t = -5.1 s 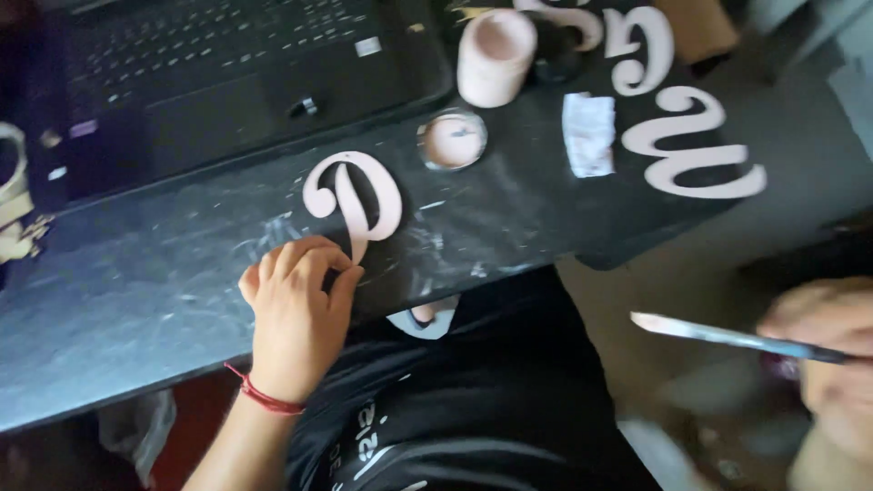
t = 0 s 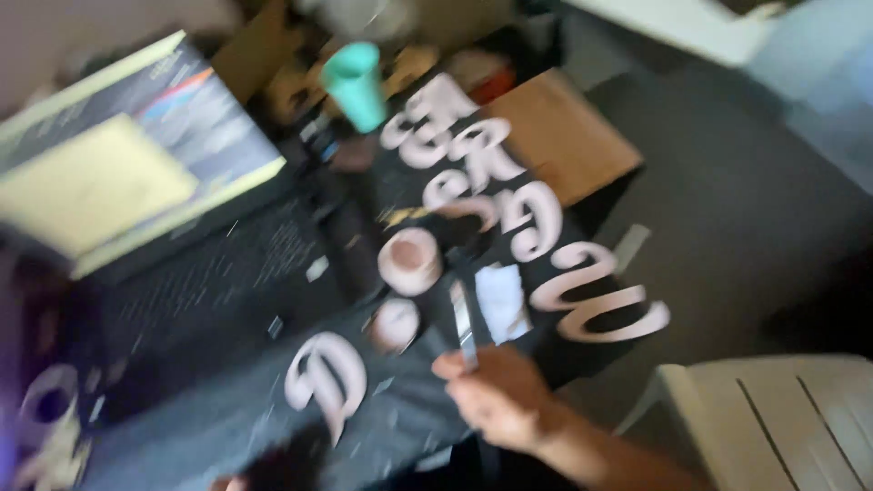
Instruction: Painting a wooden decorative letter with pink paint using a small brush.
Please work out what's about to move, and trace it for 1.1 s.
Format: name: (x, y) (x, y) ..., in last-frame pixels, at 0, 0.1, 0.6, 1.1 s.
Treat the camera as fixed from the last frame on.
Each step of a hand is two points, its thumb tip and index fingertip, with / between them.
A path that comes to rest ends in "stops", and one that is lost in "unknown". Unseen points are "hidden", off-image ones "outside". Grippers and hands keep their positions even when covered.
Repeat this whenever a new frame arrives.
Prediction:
small paintbrush: (468, 349) (481, 371) (506, 339) (416, 142)
left hand: (260, 461)/(265, 457) outside (267, 486)/outside (278, 487)/outside
right hand: (458, 378)/(458, 380) (476, 393)/(457, 380) (557, 375)/(516, 346) (433, 127)/(436, 125)

